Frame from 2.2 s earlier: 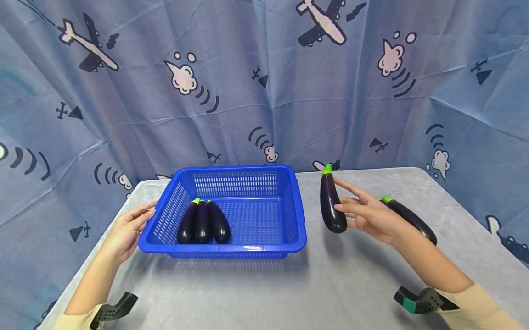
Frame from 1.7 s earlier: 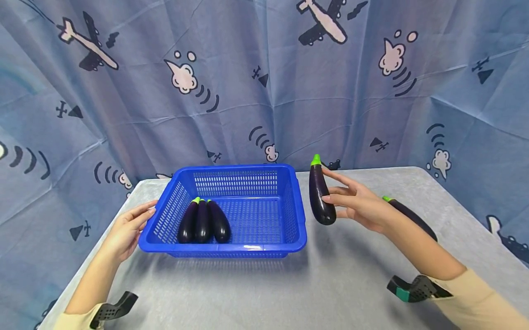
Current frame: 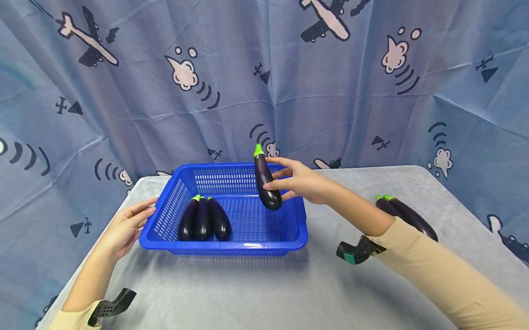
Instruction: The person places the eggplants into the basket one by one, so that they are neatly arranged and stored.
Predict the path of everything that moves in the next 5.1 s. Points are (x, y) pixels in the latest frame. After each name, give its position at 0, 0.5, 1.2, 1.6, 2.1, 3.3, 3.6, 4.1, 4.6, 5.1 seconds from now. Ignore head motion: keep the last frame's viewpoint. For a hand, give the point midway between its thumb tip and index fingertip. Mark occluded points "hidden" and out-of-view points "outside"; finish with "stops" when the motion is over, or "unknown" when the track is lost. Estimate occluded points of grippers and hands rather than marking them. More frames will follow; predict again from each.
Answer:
dark purple eggplant with green stem: (266, 181) (255, 181) (243, 185) (239, 186) (234, 191) (235, 213) (235, 213) (236, 217) (237, 217) (240, 217)
right hand: (274, 172) (263, 173) (249, 178) (244, 178) (240, 185) (241, 208) (241, 208) stops

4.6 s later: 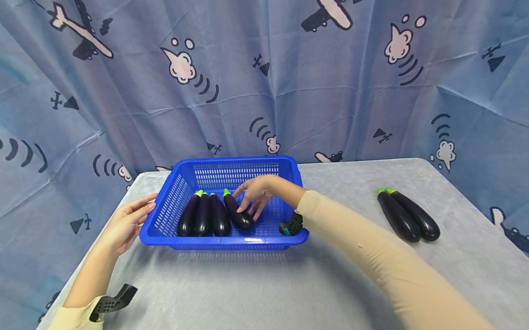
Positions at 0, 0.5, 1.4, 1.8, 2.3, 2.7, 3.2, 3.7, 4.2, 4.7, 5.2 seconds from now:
right hand: (244, 204) (246, 202) (243, 202) (243, 204) (244, 195) (245, 190) (246, 186) (259, 185) (273, 186) (288, 188) (305, 189)

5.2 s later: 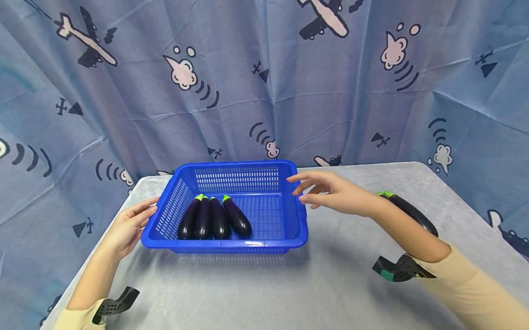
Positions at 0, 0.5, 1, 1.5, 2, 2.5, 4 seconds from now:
right hand: (302, 190) (326, 189) (348, 189) (368, 186) (384, 184) (397, 187) (391, 204)

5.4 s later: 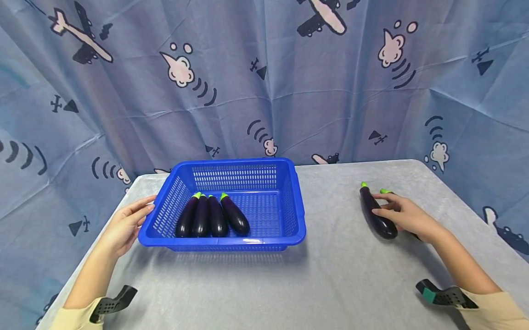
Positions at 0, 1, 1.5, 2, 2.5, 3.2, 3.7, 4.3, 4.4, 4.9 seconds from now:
dark purple eggplant with green stem: (376, 214) (374, 209) (373, 207) (371, 202) (365, 194) (356, 181) (346, 176) (332, 173) (329, 173) (315, 172)
right hand: (382, 202) (382, 196) (381, 194) (380, 190) (374, 181) (364, 169) (353, 163) (337, 161) (334, 161) (319, 160)

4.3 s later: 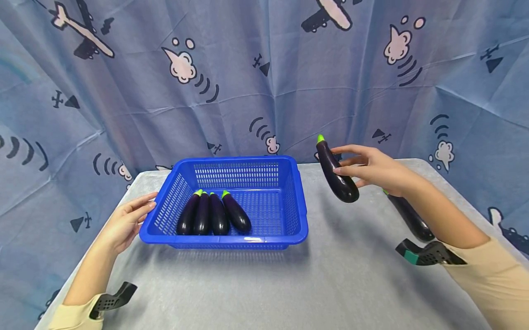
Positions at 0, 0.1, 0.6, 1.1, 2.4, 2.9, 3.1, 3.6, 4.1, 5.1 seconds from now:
dark purple eggplant with green stem: (336, 172) (333, 172) (318, 171) (302, 171) (267, 173) (258, 174) (255, 176) (250, 180) (247, 183) (250, 194)
right hand: (341, 160) (338, 159) (322, 159) (306, 159) (270, 163) (261, 165) (259, 166) (254, 170) (251, 173) (254, 185)

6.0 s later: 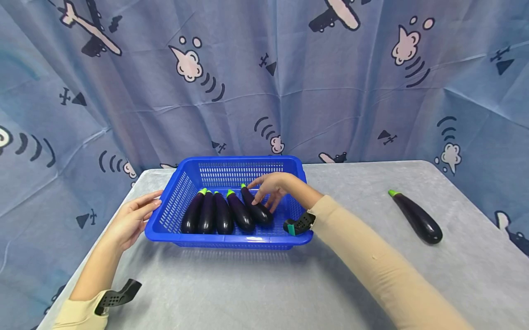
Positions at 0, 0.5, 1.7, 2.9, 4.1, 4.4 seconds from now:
right hand: (259, 196) (258, 197) (260, 197) (261, 179) (285, 182) (296, 185)

